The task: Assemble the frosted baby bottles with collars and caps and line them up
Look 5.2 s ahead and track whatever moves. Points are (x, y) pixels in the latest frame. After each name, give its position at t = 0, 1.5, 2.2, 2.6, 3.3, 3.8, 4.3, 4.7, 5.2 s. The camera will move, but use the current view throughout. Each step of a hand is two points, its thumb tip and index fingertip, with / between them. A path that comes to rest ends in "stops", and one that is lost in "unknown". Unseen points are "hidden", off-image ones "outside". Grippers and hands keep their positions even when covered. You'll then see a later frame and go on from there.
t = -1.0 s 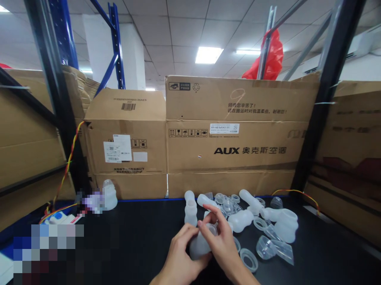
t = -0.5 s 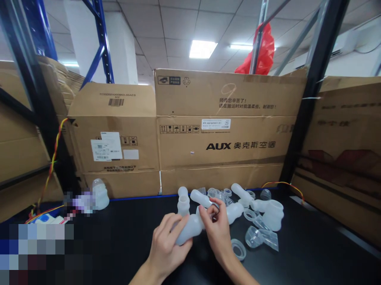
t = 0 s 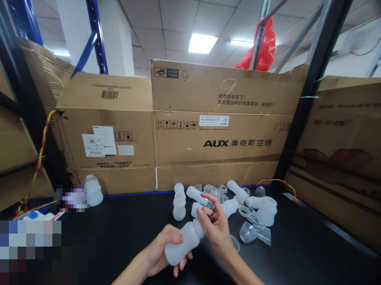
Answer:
frosted baby bottle: (183, 242) (181, 218) (187, 224) (183, 215) stops
frosted baby bottle: (179, 189) (179, 189) (179, 189) (166, 195) (150, 199) stops
translucent collar ring: (217, 231) (217, 231) (217, 231) (217, 231) (217, 231) (217, 231) (219, 229) (200, 242) (186, 225)
clear silicone nipple: hidden hidden (207, 233) (207, 233) (207, 233) (208, 233) (218, 194) (212, 204) (190, 229)
left hand: (183, 235)/(190, 249) (189, 226)/(189, 220) (190, 237)/(188, 224) (180, 224)/(174, 203) (202, 272)/(202, 246) (198, 275)/(212, 253) (214, 251)/(223, 235) (194, 254)/(199, 249) (182, 226)/(186, 221)
right hand: (199, 209)/(200, 196) (205, 204)/(203, 187) (216, 190)/(220, 205) (217, 200)/(210, 201) unknown

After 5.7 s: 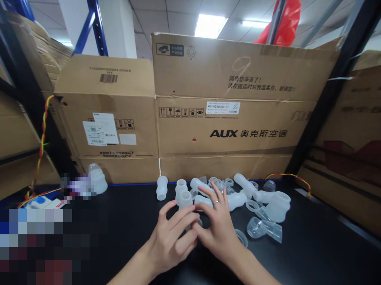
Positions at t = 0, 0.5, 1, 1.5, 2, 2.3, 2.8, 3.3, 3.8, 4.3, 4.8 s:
frosted baby bottle: (185, 200) (185, 200) (185, 200) (185, 200) (185, 200) (185, 200) (185, 200) (185, 200) (186, 209) (183, 224) (183, 215)
translucent collar ring: (192, 225) (196, 215) (200, 215) (197, 212) (187, 207) (186, 204) (186, 198) (184, 202) (190, 200) (175, 211) (169, 205)
clear silicone nipple: (193, 218) (193, 215) (195, 215) (194, 210) (187, 200) (187, 197) (186, 192) (185, 196) (191, 195) (171, 207) (163, 203)
left hand: (193, 228)/(195, 239) (190, 221)/(194, 214) (189, 223)/(199, 212) (190, 222)/(198, 212) (181, 211)/(187, 200) (182, 213)/(186, 196) (185, 204)/(184, 191) (185, 204)/(185, 198) (178, 197)/(167, 188) (190, 211)/(186, 207) (180, 203)/(178, 205)
right hand: (198, 219)/(194, 212) (200, 212)/(201, 216) (201, 207)/(202, 214) (200, 205)/(198, 208) (193, 215)/(193, 200) (192, 210)/(193, 196) (189, 203)/(188, 191) (186, 207)/(188, 197) (183, 215)/(185, 199) (179, 233)/(179, 215) (184, 222)/(179, 213)

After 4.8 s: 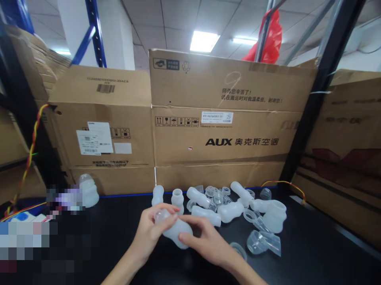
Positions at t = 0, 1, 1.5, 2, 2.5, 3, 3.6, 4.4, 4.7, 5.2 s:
frosted baby bottle: (177, 231) (115, 201) (118, 205) (177, 242) (193, 264) (190, 264) (119, 207) stops
frosted baby bottle: (206, 216) (206, 216) (206, 216) (206, 216) (206, 216) (206, 216) (204, 217) (191, 235) (185, 231) (163, 212)
translucent collar ring: (164, 219) (115, 194) (115, 195) (175, 227) (193, 248) (189, 246) (117, 198) (116, 195) stops
clear silicone nipple: (158, 215) (113, 189) (113, 190) (176, 222) (193, 239) (190, 236) (116, 192) (114, 189) stops
clear dome cap: (256, 242) (256, 242) (256, 242) (250, 229) (195, 243) (190, 239) (116, 192) stops
left hand: (175, 215)/(174, 217) (127, 191)/(100, 181) (127, 188)/(108, 185) (187, 233)/(185, 221) (209, 266)/(203, 251) (202, 261)/(200, 252) (129, 195)/(123, 200) (187, 245)/(191, 212) (182, 238)/(173, 200) (162, 215)/(152, 189)
right hand: (180, 235)/(175, 225) (220, 198)/(217, 196) (242, 202)/(236, 201) (260, 241)/(244, 225) (198, 259)/(192, 228) (194, 254)/(188, 225) (204, 217)/(199, 205) (197, 243)/(195, 203) (196, 245)/(200, 198) (223, 201)/(222, 187)

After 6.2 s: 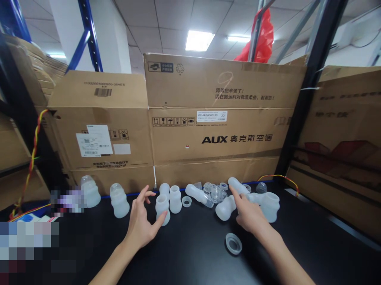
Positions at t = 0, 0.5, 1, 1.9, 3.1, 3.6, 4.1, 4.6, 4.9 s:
translucent collar ring: hidden hidden (198, 211) (187, 222) (182, 218) (183, 219) (187, 224) stops
clear silicone nipple: hidden hidden hidden (225, 190) (192, 236) (197, 216) (193, 223) (183, 221) (179, 223)
left hand: (162, 208)/(148, 186) (168, 217)/(166, 198) (184, 230)/(187, 211) (183, 228)/(186, 216) (180, 226)/(182, 213) (181, 227)/(183, 214) (183, 233)/(187, 217) stops
right hand: (245, 216)/(230, 187) (243, 216)/(226, 184) (202, 217)/(208, 187) (226, 195)/(223, 186) (197, 245)/(192, 230) (200, 223)/(194, 209) (197, 231)/(189, 207) (197, 243)/(188, 206) (207, 260)/(191, 203)

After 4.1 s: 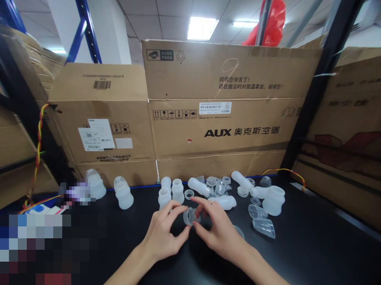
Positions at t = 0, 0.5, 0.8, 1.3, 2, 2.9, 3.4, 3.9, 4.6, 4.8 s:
frosted baby bottle: (165, 198) (165, 198) (165, 198) (165, 198) (165, 198) (181, 220) (183, 210) (183, 206) (183, 208) (180, 205)
translucent collar ring: (189, 216) (187, 215) (186, 216) (190, 215) (155, 188) (179, 205) (171, 198) (170, 195) (170, 198) (169, 194)
clear silicone nipple: (195, 215) (184, 214) (181, 215) (183, 216) (154, 183) (178, 199) (165, 194) stops
left hand: (186, 225)/(189, 210) (184, 224)/(187, 209) (186, 224)/(188, 209) (190, 224)/(191, 209) (159, 192)/(155, 184) (180, 211)/(179, 199) (171, 198)/(172, 195) (166, 194)/(166, 190) (170, 202)/(167, 192) (163, 195)/(168, 194)
right hand: (199, 223)/(191, 200) (199, 235)/(190, 199) (209, 251)/(192, 196) (200, 235)/(191, 194) (189, 232)/(185, 206) (184, 238)/(184, 212) (187, 220)/(190, 206) (187, 219)/(192, 204) (192, 219)/(193, 203) (192, 217)/(194, 200)

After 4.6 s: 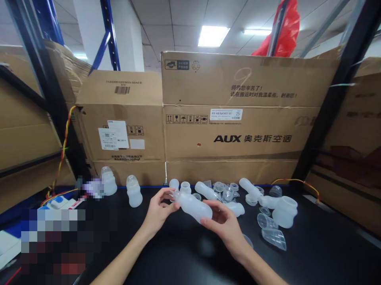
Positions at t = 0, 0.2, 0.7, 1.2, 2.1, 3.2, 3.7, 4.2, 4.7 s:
frosted baby bottle: (196, 208) (194, 205) (197, 211) (191, 224) (193, 224) (193, 227) (164, 201) (150, 191) (146, 187)
translucent collar ring: (180, 199) (179, 195) (181, 202) (192, 213) (193, 212) (193, 213) (163, 192) (150, 184) (146, 182)
clear silicone nipple: (174, 195) (174, 192) (176, 199) (192, 209) (194, 207) (193, 207) (162, 186) (149, 179) (145, 177)
clear dome cap: (274, 238) (274, 238) (274, 238) (274, 238) (227, 193) (193, 209) (162, 187) (149, 180) (145, 179)
left hand: (180, 203)/(176, 193) (174, 196)/(177, 195) (183, 204)/(183, 197) (196, 219)/(192, 205) (196, 222)/(196, 209) (197, 221)/(198, 211) (166, 195)/(161, 189) (154, 185)/(142, 178) (149, 189)/(137, 175)
right hand: (201, 221)/(202, 206) (201, 219)/(203, 203) (200, 221)/(201, 206) (192, 240)/(190, 219) (231, 199)/(227, 185) (194, 216)/(190, 205) (194, 219)/(187, 205) (191, 231)/(183, 221) (194, 225)/(187, 217)

